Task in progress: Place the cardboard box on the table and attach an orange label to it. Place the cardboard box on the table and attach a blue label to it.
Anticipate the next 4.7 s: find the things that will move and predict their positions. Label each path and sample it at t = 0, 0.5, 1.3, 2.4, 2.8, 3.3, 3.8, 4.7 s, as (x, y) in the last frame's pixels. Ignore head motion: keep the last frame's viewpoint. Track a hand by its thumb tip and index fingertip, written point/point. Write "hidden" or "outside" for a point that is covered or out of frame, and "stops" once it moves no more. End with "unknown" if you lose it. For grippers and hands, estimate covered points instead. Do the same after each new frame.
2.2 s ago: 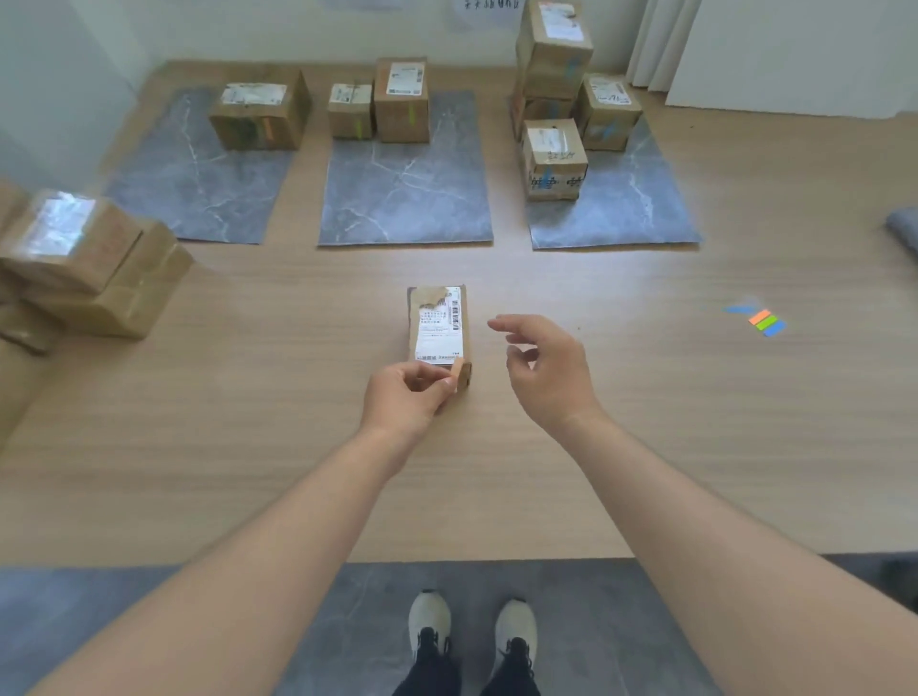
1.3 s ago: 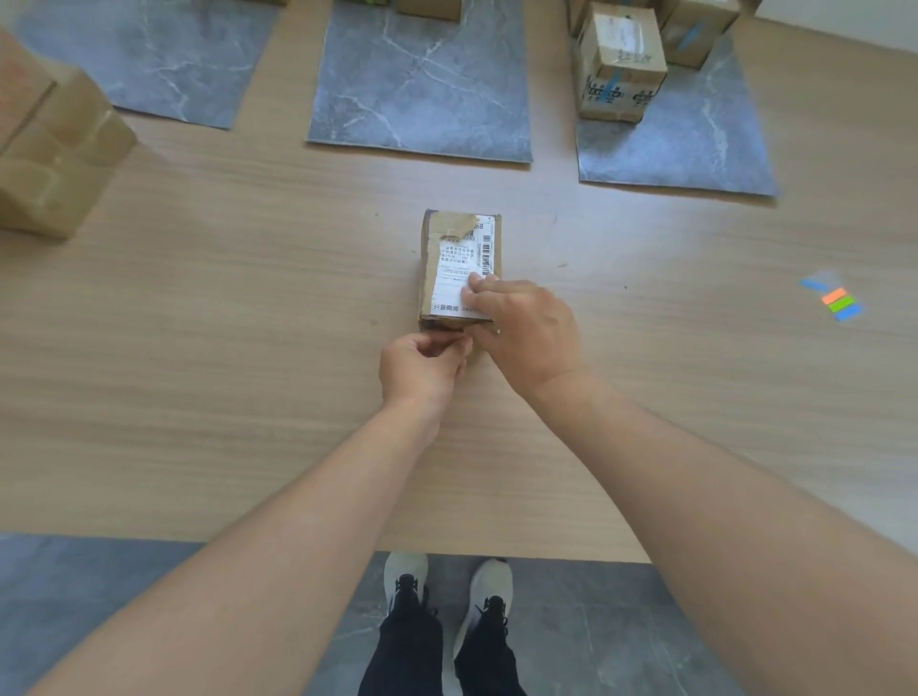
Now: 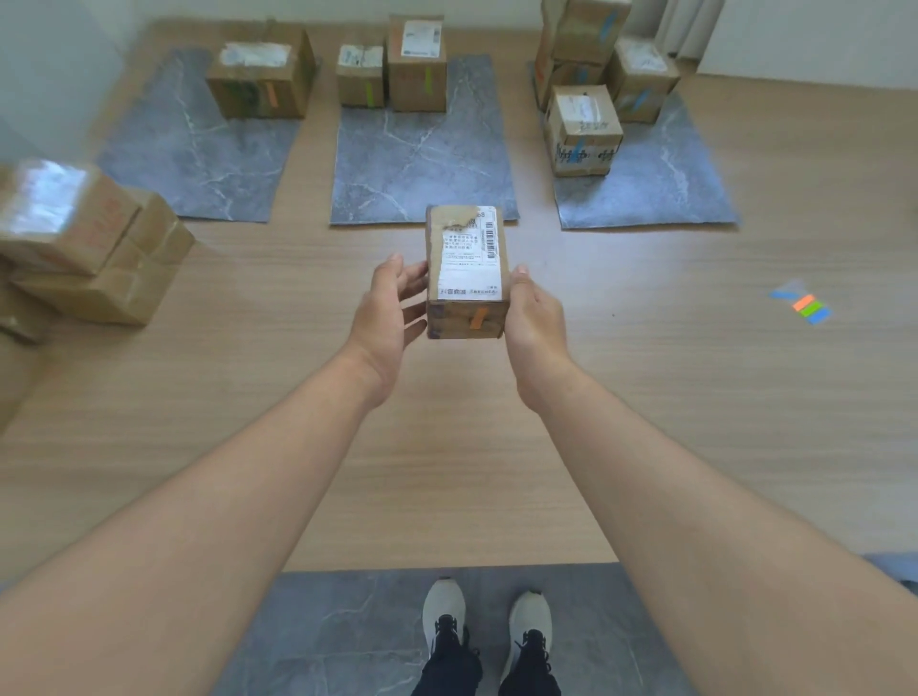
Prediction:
small cardboard box with torn white label: (466, 270) outside hidden outside outside outside (263, 22) (263, 22)
orange sticky label: (478, 317) outside hidden outside outside (249, 16) (264, 44) (264, 44)
left hand: (394, 256)/(438, 264) outside unknown
right hand: (521, 267)/(480, 285) outside unknown

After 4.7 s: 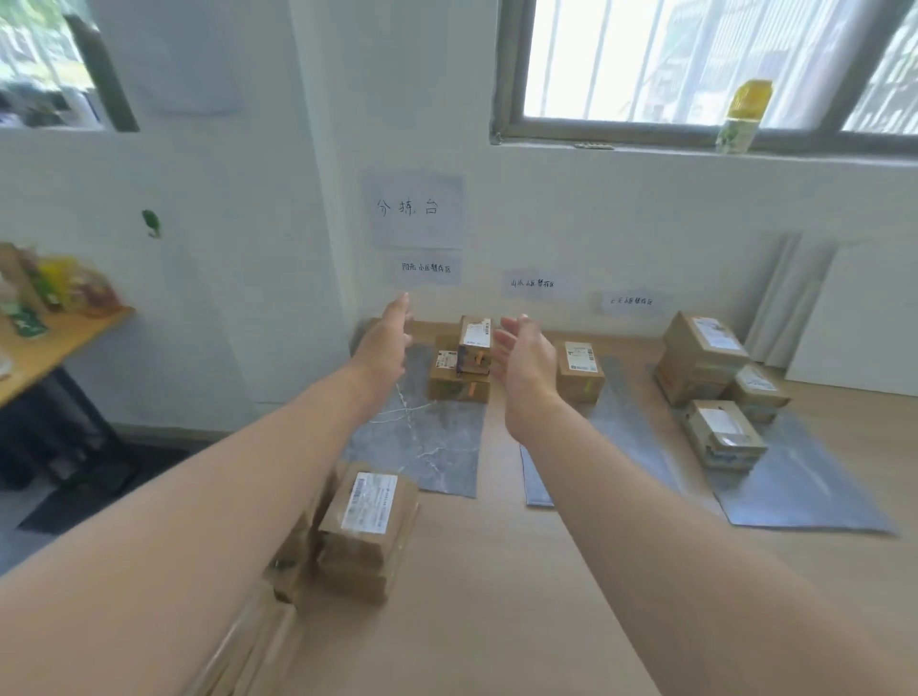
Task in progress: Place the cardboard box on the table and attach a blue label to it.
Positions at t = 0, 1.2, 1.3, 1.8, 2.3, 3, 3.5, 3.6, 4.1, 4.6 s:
square cardboard box with shiny clear tape: (366, 512) (366, 512) (366, 512) (366, 512) (375, 506) (399, 468) (425, 380) (429, 374) (429, 385) (538, 455)
left hand: (405, 295)/(417, 313) (315, 465)/(345, 476) (316, 473)/(345, 485) (338, 484)/(346, 491) (330, 481)/(344, 499) (321, 440)/(366, 485) (274, 341)/(346, 392) (260, 330)/(342, 390) (240, 330)/(347, 383) (446, 425)/(515, 475)
right hand: (517, 320)/(493, 324) (428, 496)/(413, 490) (425, 502)/(402, 505) (403, 515)/(389, 513) (394, 516)/(370, 518) (434, 470)/(412, 472) (489, 393)/(459, 404) (502, 394)/(461, 406) (505, 434)/(475, 429) (653, 510)/(606, 501)

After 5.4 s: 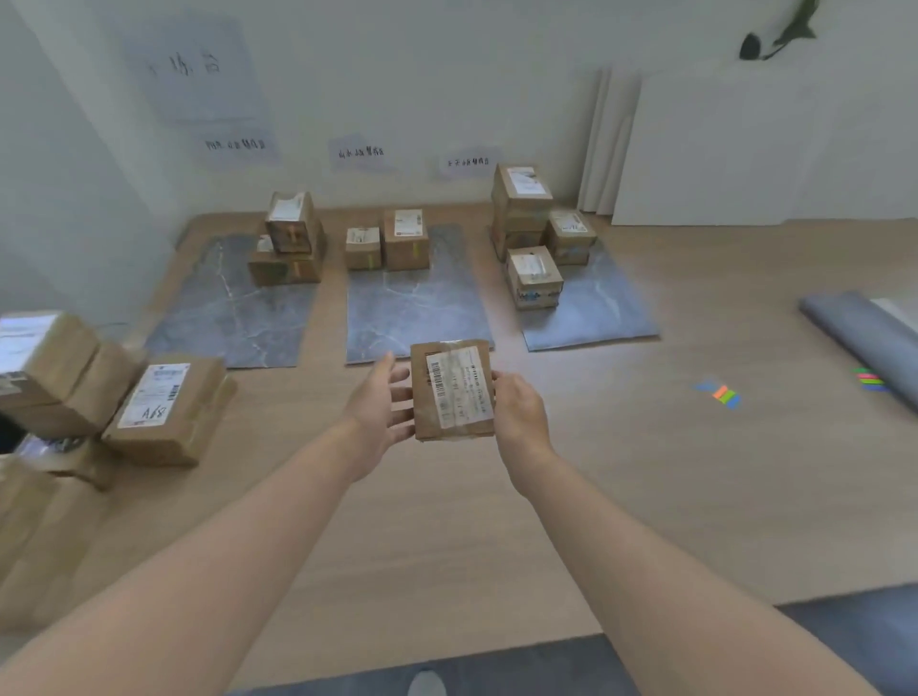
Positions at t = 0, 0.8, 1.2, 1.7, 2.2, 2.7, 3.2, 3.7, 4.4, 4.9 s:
square cardboard box with shiny clear tape: (453, 389) (463, 448) stops
left hand: (393, 354)/(421, 373) (429, 417)/(440, 435) (420, 410)/(425, 429) (474, 316)/(478, 336) (601, 334)/(598, 359) (706, 355)/(703, 378) (684, 356)/(692, 379) (675, 347)/(684, 371) (685, 338)/(695, 362) (697, 338)/(703, 367)
right hand: (498, 382)/(468, 389) (498, 441)/(481, 435) (499, 423)/(502, 419) (558, 349)/(543, 362) (677, 378)/(665, 394) (738, 400)/(729, 398) (709, 388)/(711, 383) (700, 383)/(710, 381) (712, 388)/(705, 385) (714, 392)/(711, 383)

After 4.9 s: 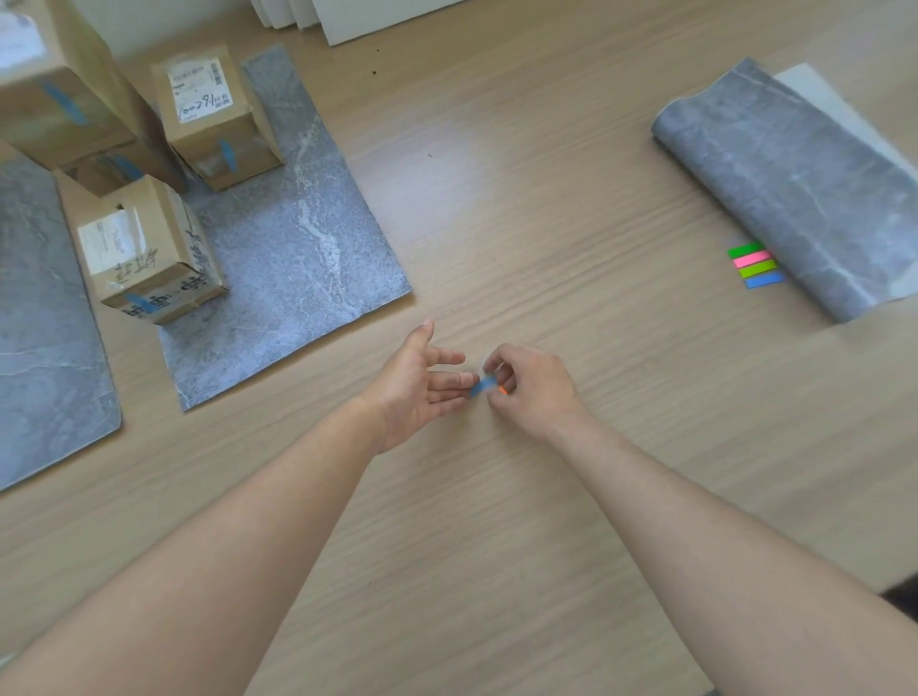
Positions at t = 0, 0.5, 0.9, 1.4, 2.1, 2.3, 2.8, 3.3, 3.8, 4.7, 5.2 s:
square cardboard box with shiny clear tape: (39, 689) (39, 689) (39, 689) (39, 689) (39, 689) (39, 689) (39, 689) outside outside outside outside
blue sticky label: (483, 385) (488, 383) (497, 364) (462, 348) (97, 654) outside outside outside outside outside outside
left hand: (429, 321)/(464, 360) (438, 313)/(471, 347) (441, 311)/(473, 344) (432, 394)/(436, 398) outside outside outside outside outside outside outside
right hand: (491, 393)/(487, 377) (479, 395)/(484, 384) (516, 357)/(509, 363) (481, 357)/(477, 356) (164, 695)/outside outside outside outside outside outside outside

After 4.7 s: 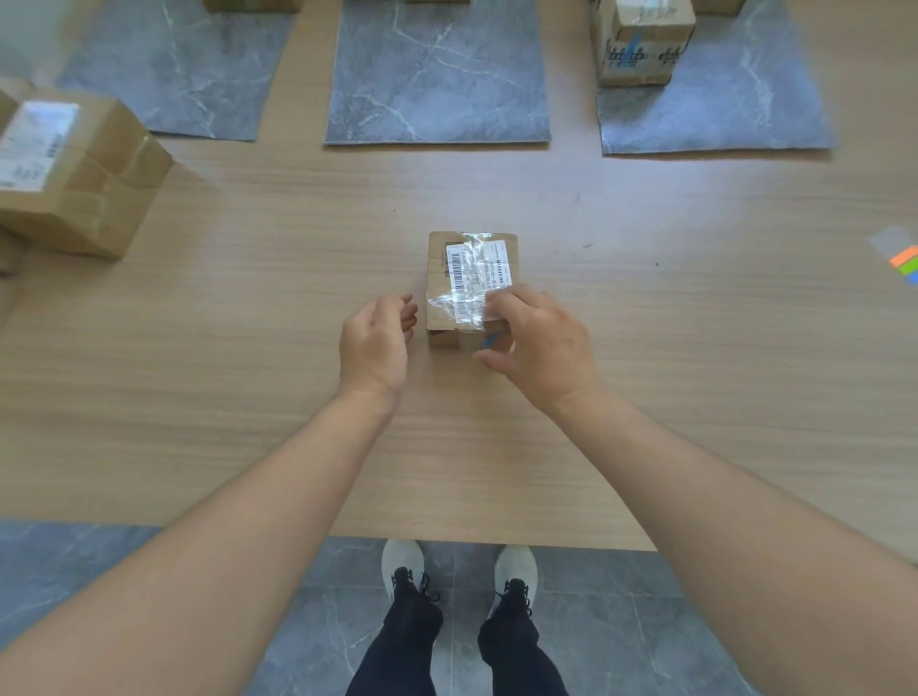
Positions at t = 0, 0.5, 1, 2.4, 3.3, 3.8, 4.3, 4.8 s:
square cardboard box with shiny clear tape: (472, 288) (479, 263) (489, 61) outside outside outside stops
blue sticky label: (491, 342) (496, 319) (521, 143) outside outside outside outside hidden
left hand: (398, 301)/(417, 299) (394, 255)/(443, 265) outside/(414, 19) unknown
right hand: (484, 351)/(494, 325) (532, 268)/(499, 267) outside/(544, 9) unknown

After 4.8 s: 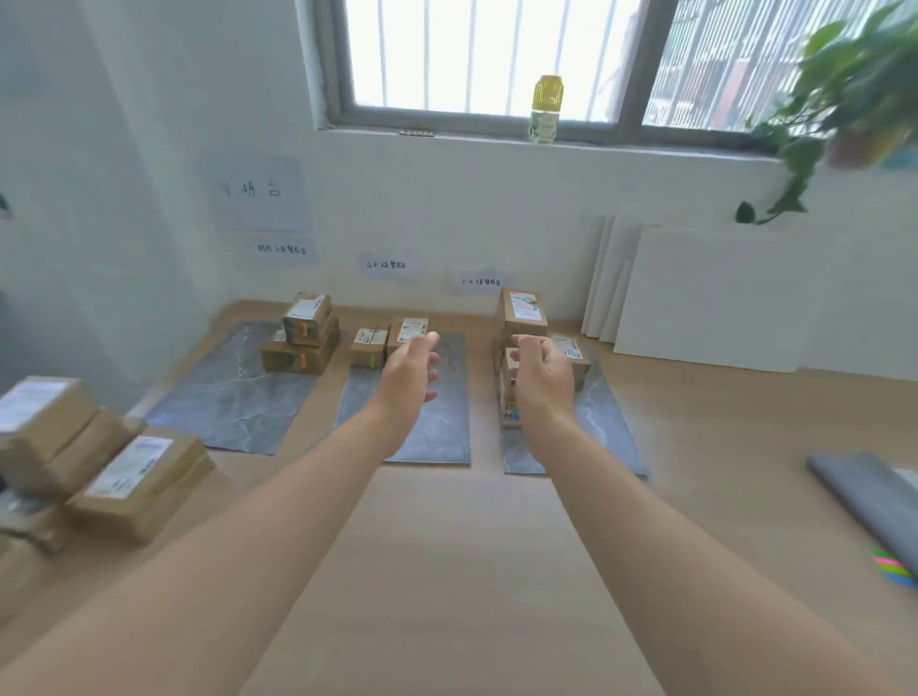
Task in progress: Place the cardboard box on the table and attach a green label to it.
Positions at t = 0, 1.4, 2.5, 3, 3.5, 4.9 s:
cardboard box with label marked A68: (141, 481) (141, 481) (141, 481) (173, 477) (188, 409) (400, 337)
left hand: (431, 335)/(441, 342) outside/(1, 473) (58, 473)/(81, 477) (104, 454)/(123, 472) (85, 389)/(129, 399) (227, 327)/(312, 339)
right hand: (522, 340)/(508, 343) (139, 452)/(141, 470) (142, 483)/(127, 493) (178, 469)/(166, 476) (188, 402)/(186, 410) (443, 379)/(432, 370)

